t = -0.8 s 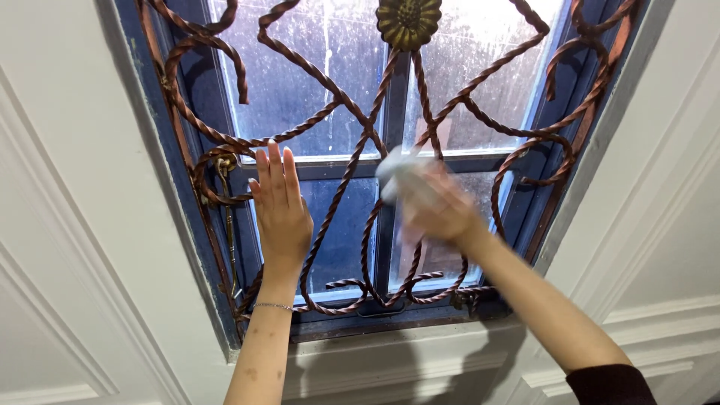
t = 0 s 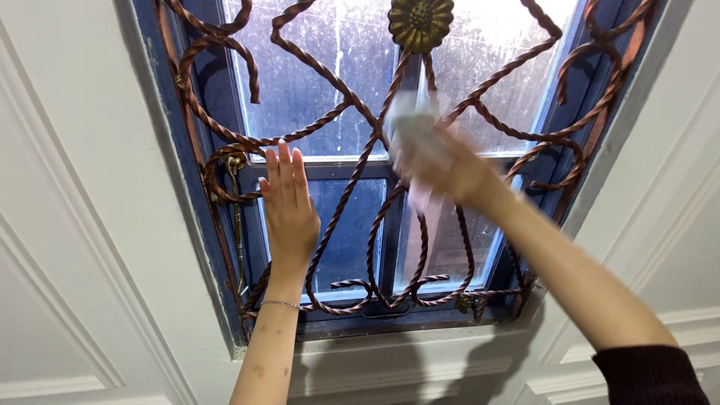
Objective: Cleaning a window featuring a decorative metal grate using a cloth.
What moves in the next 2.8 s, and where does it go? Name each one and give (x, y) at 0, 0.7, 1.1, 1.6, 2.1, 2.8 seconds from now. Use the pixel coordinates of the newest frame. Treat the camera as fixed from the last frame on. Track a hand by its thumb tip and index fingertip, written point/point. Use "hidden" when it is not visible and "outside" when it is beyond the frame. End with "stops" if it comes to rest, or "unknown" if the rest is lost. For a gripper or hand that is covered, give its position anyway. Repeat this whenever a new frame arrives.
light blue and pink cleaning cloth: (414, 137) (407, 127) (461, 122) (518, 102) (424, 162) (475, 91)
left hand: (288, 196)/(295, 150) (290, 197)/(296, 151) (310, 188)/(295, 153) stops
right hand: (417, 157)/(401, 149) (399, 127)/(386, 122) (430, 148)/(438, 115) (479, 113)/(489, 97) (403, 191)/(388, 184) (460, 108)/(485, 63)

